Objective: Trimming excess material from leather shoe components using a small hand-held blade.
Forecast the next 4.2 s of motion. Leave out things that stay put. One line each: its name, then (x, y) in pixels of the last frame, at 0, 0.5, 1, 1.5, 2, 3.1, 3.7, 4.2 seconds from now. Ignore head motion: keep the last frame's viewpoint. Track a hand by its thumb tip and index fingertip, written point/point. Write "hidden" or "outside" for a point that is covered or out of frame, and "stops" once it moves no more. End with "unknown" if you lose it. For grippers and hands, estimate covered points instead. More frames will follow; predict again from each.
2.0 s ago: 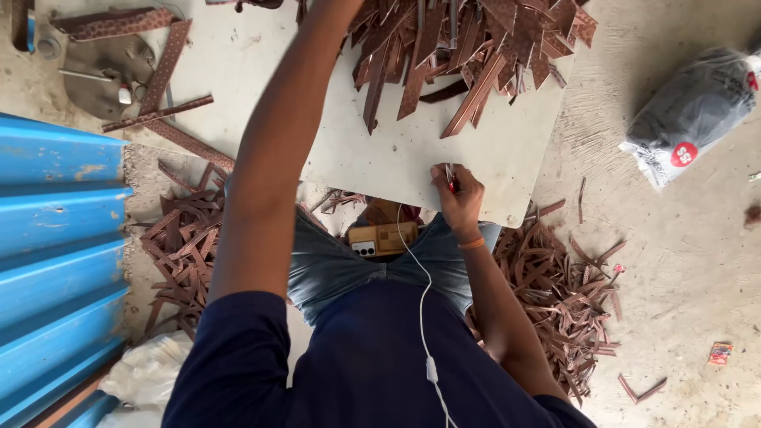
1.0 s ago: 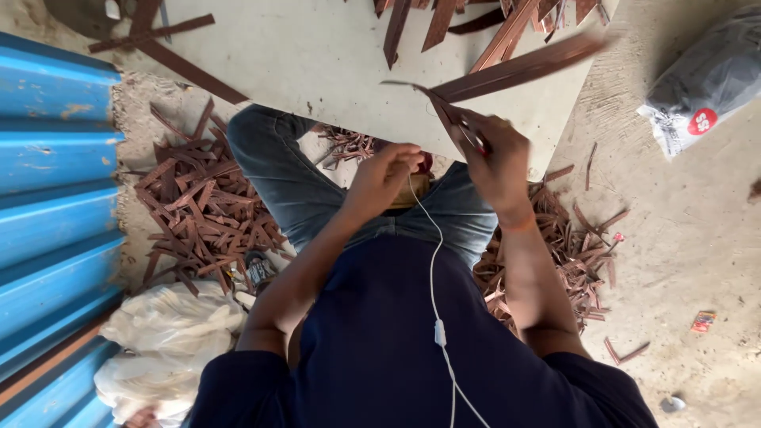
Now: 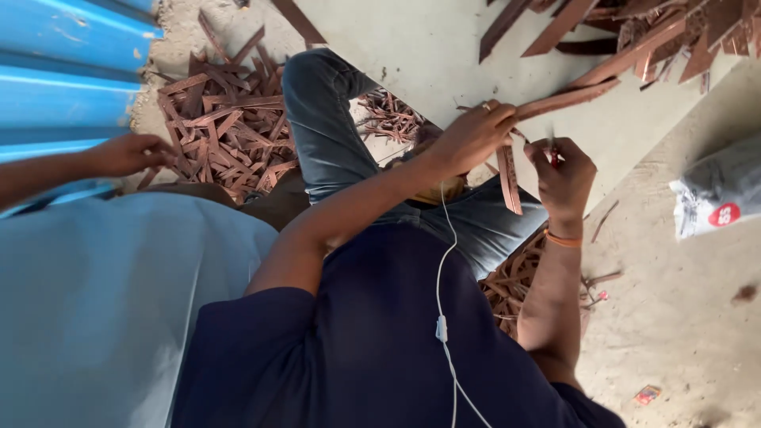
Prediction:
small red-handled snips: (553, 155) (521, 154) (516, 145) (524, 151) (520, 139) (527, 147) (527, 152) (521, 135)
left hand: (507, 143)/(513, 117) (508, 120)/(501, 119) (506, 119)/(501, 120) (502, 113)/(500, 113) (504, 126)/(503, 119) (503, 119)/(501, 115) (513, 119)/(506, 117) (509, 111)/(501, 111)
right hand: (533, 148)/(535, 149) (500, 151)/(522, 149) (517, 140)/(519, 133) (521, 136)/(521, 130) (517, 134)/(522, 125) (513, 137)/(525, 127) (519, 146)/(534, 132) (515, 136)/(526, 128)

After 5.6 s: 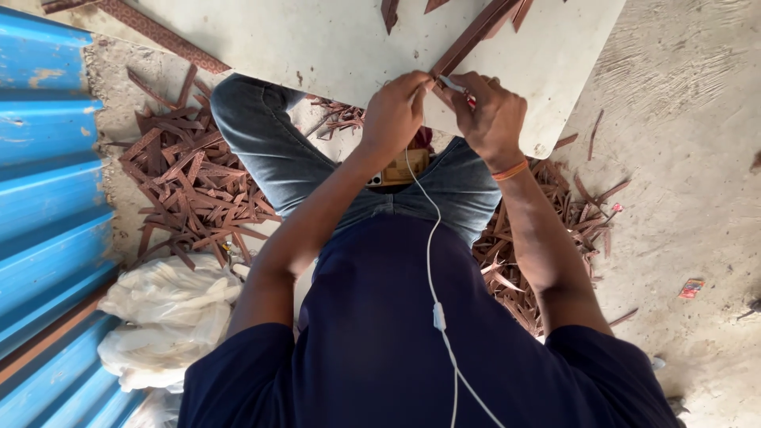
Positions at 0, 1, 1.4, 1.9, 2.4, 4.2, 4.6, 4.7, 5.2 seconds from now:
small red-handled snips: (459, 90) (451, 90) (448, 87) (445, 88) (447, 91) (472, 124) (470, 120) (468, 116) (553, 147)
brown V-shaped leather sandal strap: hidden hidden hidden hidden hidden hidden outside outside (541, 119)
left hand: (428, 86)/(429, 80) (408, 67)/(415, 76) (418, 79)/(414, 75) (402, 68)/(409, 82) (398, 67)/(405, 74) unknown
right hand: (453, 83)/(457, 82) (445, 87)/(450, 83) (441, 85)/(451, 78) (434, 88)/(451, 84) (440, 89)/(454, 86) (453, 111)/(446, 109) (451, 108)/(444, 107) (451, 102)/(444, 103) (566, 120)/(524, 122)

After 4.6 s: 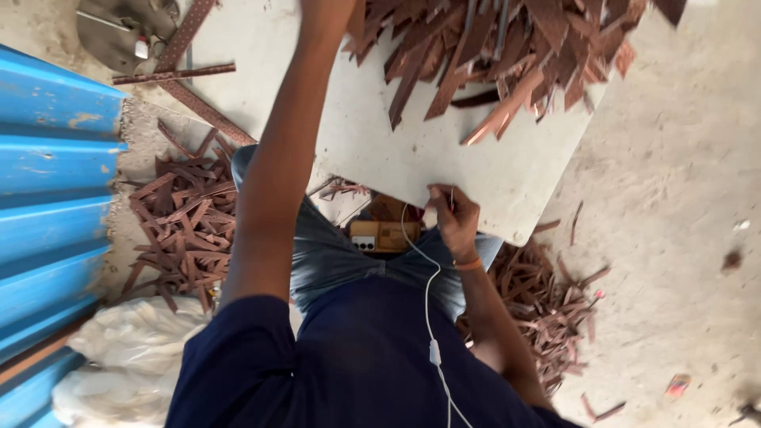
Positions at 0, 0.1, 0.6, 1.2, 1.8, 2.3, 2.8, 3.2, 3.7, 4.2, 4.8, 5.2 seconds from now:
small red-handled snips: (452, 201) (450, 197) (517, 228) (475, 219) (463, 231) (468, 165) (457, 176) (438, 180) (433, 181) (441, 186) (448, 185) (435, 178)
brown V-shaped leather sandal strap: (356, 21) (348, 63) (505, 204) (442, 161) (425, 150) (421, 138) (422, 141) (429, 145) (429, 148) stops
left hand: outside (341, 8)/outside (473, 242)/(481, 228) (434, 182)/(431, 157) (409, 158)/(407, 144) (417, 164)/(415, 152) (413, 158)/(412, 156) (416, 159)/(417, 161) (416, 180)/(415, 167) (414, 165)/(415, 164) (408, 163)/(410, 162) (410, 169)/(413, 165)
right hand: (435, 190)/(430, 188) (436, 185)/(431, 185) (526, 207)/(494, 206) (476, 199)/(465, 195) (446, 223)/(440, 226) (453, 163)/(460, 154) (440, 168)/(445, 155) (432, 176)/(438, 168) (428, 174)/(432, 175) (436, 179)/(438, 173) (435, 174)/(437, 173) (430, 177)/(433, 170)

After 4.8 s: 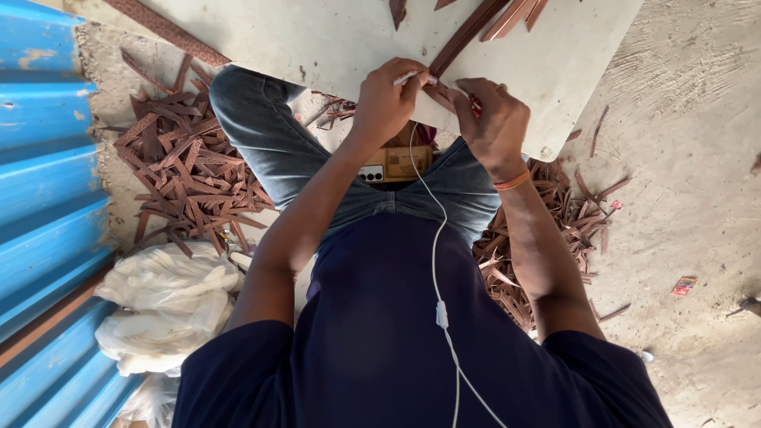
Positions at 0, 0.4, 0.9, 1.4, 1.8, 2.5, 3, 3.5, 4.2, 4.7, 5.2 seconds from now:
small red-handled snips: (471, 102) (456, 94) (465, 102) (447, 90) (451, 87) (453, 87) (451, 86) (451, 87) (447, 93) (445, 92) (445, 87)
right hand: (456, 88)/(459, 87) (450, 92)/(453, 84) (446, 92)/(452, 88) (442, 87)/(449, 87) (442, 84)/(454, 80) (448, 86)/(454, 80) (446, 83)/(452, 83) (442, 85)/(453, 79) (435, 92)/(448, 88) (436, 92)/(448, 87) (437, 86)/(454, 82)

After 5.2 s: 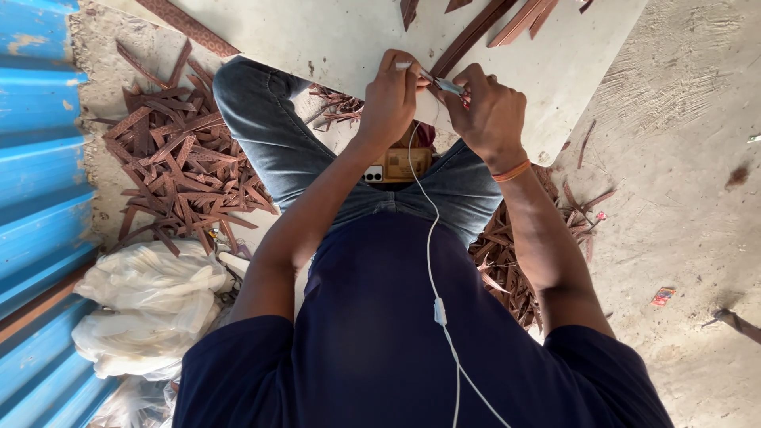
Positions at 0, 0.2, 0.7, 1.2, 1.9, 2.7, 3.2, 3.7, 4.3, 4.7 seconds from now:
small red-handled snips: (453, 88) (453, 87) (451, 93) (452, 92) (449, 87) (449, 112) (418, 117) (501, 107) (514, 97) (505, 101)
brown V-shaped leather sandal strap: (447, 62) (447, 62) (445, 62) (446, 60) (446, 59) (427, 72) hidden hidden hidden hidden
thin leather strip: hidden hidden hidden hidden (395, 66) (315, 111) hidden hidden hidden hidden
brown V-shaped leather sandal strap: hidden hidden hidden hidden hidden hidden hidden hidden (416, 27) (438, 60)
left hand: (420, 68)/(418, 75) (423, 81)/(419, 79) (419, 70)/(415, 70) (414, 72)/(410, 70) (406, 69)/(410, 67) (317, 117)/(329, 114) (382, 129)/(390, 127) unknown
right hand: (445, 86)/(462, 83) (443, 83)/(461, 85) (439, 93)/(458, 89) (446, 87)/(459, 89) (438, 85)/(456, 82) (421, 115)/(439, 99) (393, 119)/(393, 102) (478, 94)/(475, 89) (490, 87)/(477, 88) (478, 92)/(473, 87)

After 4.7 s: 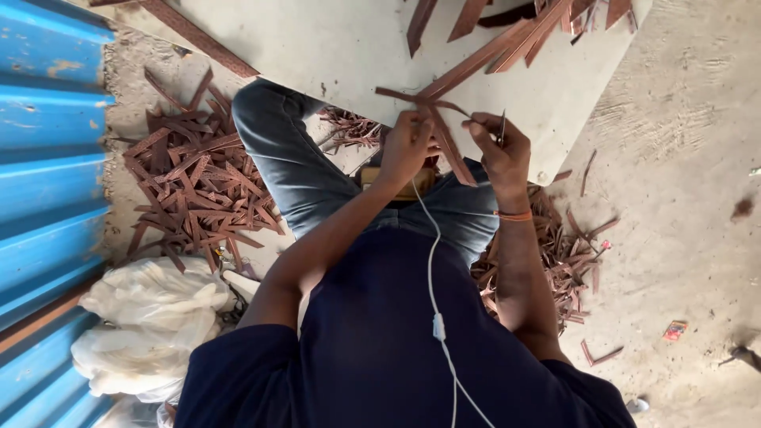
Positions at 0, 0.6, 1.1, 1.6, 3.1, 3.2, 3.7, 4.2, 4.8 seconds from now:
small red-handled snips: (502, 131) (468, 135) (468, 132) (458, 122) (469, 123) (470, 126) (475, 127) (471, 130) (464, 121)
brown V-shaped leather sandal strap: (440, 93) (462, 89) (458, 83) (459, 85) (455, 86) (456, 84) (464, 81) (466, 80) (459, 80)
left hand: (431, 124)/(430, 122) (445, 124)/(446, 96) (438, 97)/(437, 98) (439, 96)/(438, 95) (438, 101)/(432, 98) (439, 99)/(435, 96) (452, 104)/(448, 98) (448, 96)/(443, 95) (439, 91)/(438, 90)
right hand: (477, 122)/(473, 118) (446, 125)/(448, 118) (449, 124)/(462, 106) (450, 115)/(457, 110) (458, 117)/(468, 107) (456, 121)/(469, 108) (457, 120)/(472, 106) (459, 123)/(472, 108) (457, 111)/(463, 107)

